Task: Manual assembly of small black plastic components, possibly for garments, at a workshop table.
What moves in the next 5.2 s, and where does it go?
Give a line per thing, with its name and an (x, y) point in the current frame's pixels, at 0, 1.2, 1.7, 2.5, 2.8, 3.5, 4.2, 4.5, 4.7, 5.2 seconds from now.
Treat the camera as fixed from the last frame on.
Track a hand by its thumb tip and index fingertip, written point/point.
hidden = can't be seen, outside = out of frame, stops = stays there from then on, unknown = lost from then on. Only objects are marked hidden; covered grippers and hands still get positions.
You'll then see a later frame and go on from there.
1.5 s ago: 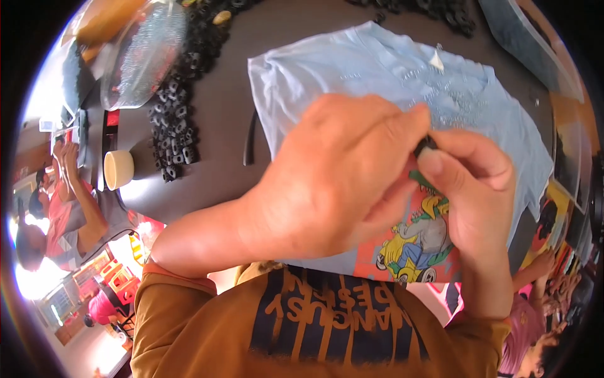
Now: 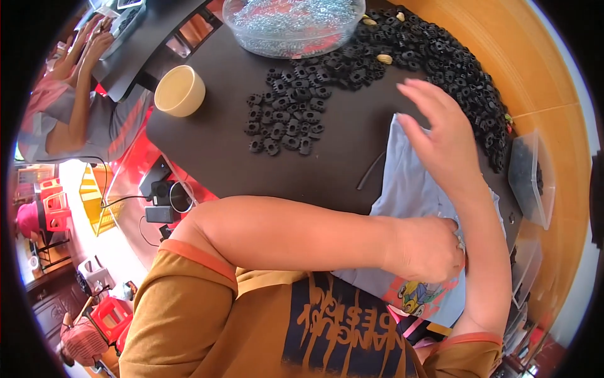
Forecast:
small black cord lock plunger: hidden (478, 179) (491, 212) (479, 217) (481, 208) (467, 205) hidden hidden hidden hidden
black cord lock housing: hidden hidden hidden (448, 166) (476, 222) (473, 212) (485, 203) (480, 211) stops
left hand: (429, 273)/(434, 265) (420, 268)/(424, 264) (429, 157)/(427, 148) (438, 167)/(437, 159) (462, 219)/(471, 215) (457, 206)/(467, 198) (433, 223)/(445, 221) (430, 231)/(434, 229) (427, 232)/(432, 228) (441, 215)/(446, 212)
right hand: (409, 118)/(409, 92) (483, 179)/(468, 171) (500, 217)/(483, 205) (489, 223)/(476, 212) (490, 217)/(477, 203) (483, 217)/(479, 202) (494, 208)/(489, 198) (488, 217)/(484, 200) stops

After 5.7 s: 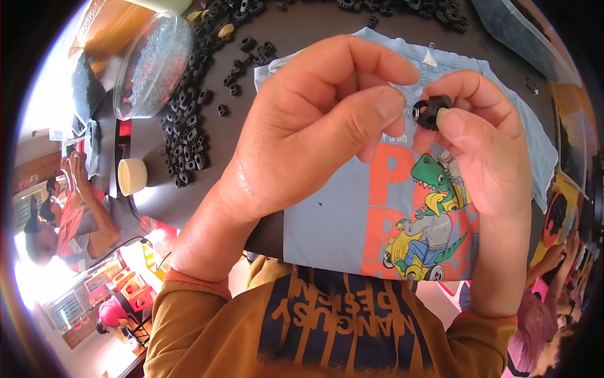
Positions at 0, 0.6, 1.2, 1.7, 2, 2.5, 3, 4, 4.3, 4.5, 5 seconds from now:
small black cord lock plunger: hidden hidden hidden (392, 103) (399, 115) (399, 118) (401, 112) hidden hidden hidden hidden
black cord lock housing: (432, 112) (421, 128) (415, 139) (422, 134) (416, 125) (413, 123) (418, 122) (417, 123) (416, 132) (423, 137) (433, 142)
small metal spring: (416, 112) (415, 128) (414, 141) (420, 131) hidden hidden hidden hidden hidden hidden hidden
left hand: (386, 91)/(405, 78) (407, 113)/(406, 86) (369, 118)/(427, 107) (372, 131)/(393, 89) (386, 134)/(398, 103) (383, 121)/(395, 109) (389, 113)/(395, 97) (412, 161)/(419, 89) (408, 149)/(416, 94) (411, 145)/(420, 98) (409, 150)/(435, 86)
right hand: (452, 114)/(430, 92) (438, 125)/(412, 102) (438, 128)/(399, 110) (447, 120)/(408, 103) (437, 116)/(412, 103) (418, 133)/(417, 111) (424, 136)/(430, 115) (428, 134)/(430, 117) (430, 135)/(425, 119) (439, 132)/(433, 117) (453, 149)/(445, 132)

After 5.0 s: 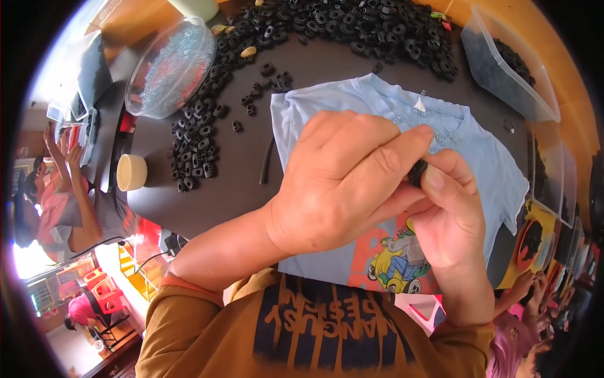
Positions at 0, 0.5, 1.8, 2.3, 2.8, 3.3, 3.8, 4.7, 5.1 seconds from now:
light blue dinosaur T-shirt: (401, 222) (401, 222) (401, 222) (401, 222) (401, 222) (401, 222) (397, 186) (402, 188) (393, 189)
pile of black plastic parts: (354, 24) (354, 24) (345, 10) (312, 30) (301, 34) (322, 49) stops
black cord lock housing: (418, 173) (424, 161) hidden hidden hidden hidden hidden hidden hidden
left hand: (398, 178)/(424, 133) (402, 174)/(426, 124) (414, 236)/(411, 220) (418, 249)/(415, 230) (418, 253)/(418, 233) (407, 234)/(412, 217) (374, 167)/(380, 149) (373, 189)/(384, 168) (337, 121)/(331, 118)
right hand: (433, 178)/(428, 166) (445, 164)/(439, 148) (380, 15)/(392, 6) (327, 38)/(336, 17) (285, 42)/(296, 24) (345, 79)/(343, 55) (419, 137)/(419, 115) (418, 158)/(412, 135) (416, 167)/(416, 150)

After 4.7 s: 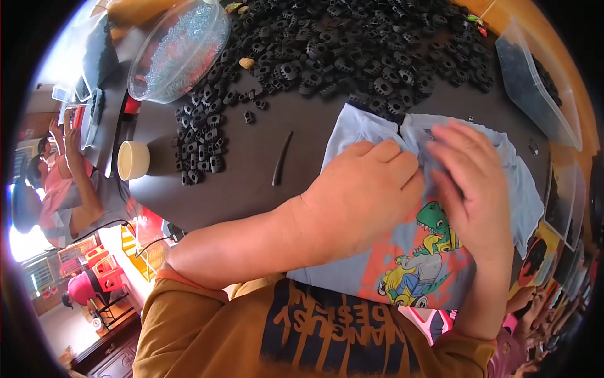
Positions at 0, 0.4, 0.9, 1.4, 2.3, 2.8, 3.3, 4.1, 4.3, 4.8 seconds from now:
light blue dinosaur T-shirt: (425, 203) (415, 201) (415, 201) (415, 202) (412, 196) (412, 198) (415, 197) stops
black cord lock housing: hidden hidden (407, 114) (467, 170) (446, 140) (464, 132) (477, 126) (487, 121) (482, 129) (460, 168)
left hand: (394, 200)/(408, 179) (363, 123)/(358, 118) (383, 120)/(387, 107) (401, 176)/(403, 161) (367, 109)/(364, 94) (355, 109)/(360, 92) (343, 87)/(357, 78) (365, 96)/(362, 84) (374, 133)/(372, 124) (381, 135)/(377, 130)
right hand: (445, 172)/(443, 148) (441, 181)/(443, 163) (453, 178)/(454, 147) (469, 190)/(470, 166) (451, 149)/(445, 135) (486, 132)/(488, 126) (478, 133)/(480, 121) (482, 132)/(486, 121) (480, 143)/(481, 125) (455, 187)/(459, 160)

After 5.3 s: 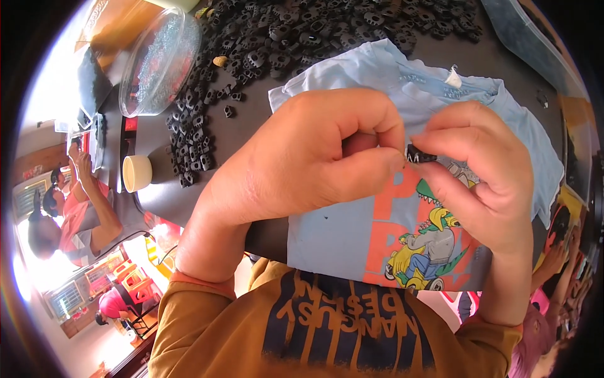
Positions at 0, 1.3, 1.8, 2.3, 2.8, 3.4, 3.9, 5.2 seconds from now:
black cord lock housing: (421, 154) (436, 139) (433, 143) (432, 145) (433, 142) (435, 137) (431, 141) hidden
small metal spring: (412, 156) (434, 135) (430, 137) (430, 138) (431, 137) (432, 134) hidden hidden
small black cord lock plunger: hidden (362, 99) (396, 115) (404, 126) (411, 136) (414, 120) (419, 130) hidden
left hand: (383, 163)/(379, 158) (329, 80)/(373, 55) (378, 129)/(408, 67) (380, 132)/(431, 75) (389, 148)/(416, 122) (400, 123)/(411, 106) (411, 139)/(421, 126) (430, 170)/(449, 135)
right hand: (436, 169)/(430, 146) (447, 156)/(435, 134) (441, 155)/(431, 139) (446, 157)/(431, 139) (442, 156)/(433, 136) (443, 157)/(436, 128) (434, 165)/(433, 134) (462, 167)/(458, 153)

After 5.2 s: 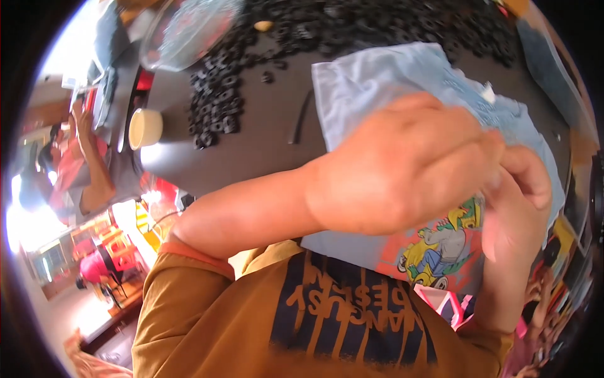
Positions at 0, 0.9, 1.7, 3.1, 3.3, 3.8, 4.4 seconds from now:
black cord lock housing: hidden hidden hidden (423, 48) (469, 75) (518, 113) hidden
left hand: (460, 170)/(486, 142) (449, 156)/(485, 105) (450, 230)/(453, 220) (429, 219)/(437, 213) (425, 206)/(432, 199) (422, 152)/(437, 138) (420, 184)/(448, 177)
right hand: (488, 173)/(486, 160) (543, 86)/(539, 76) (313, 28)/(314, 24) (440, 41)/(416, 31) (493, 80)/(465, 61) (537, 116)/(512, 93) (524, 109)/(504, 96)

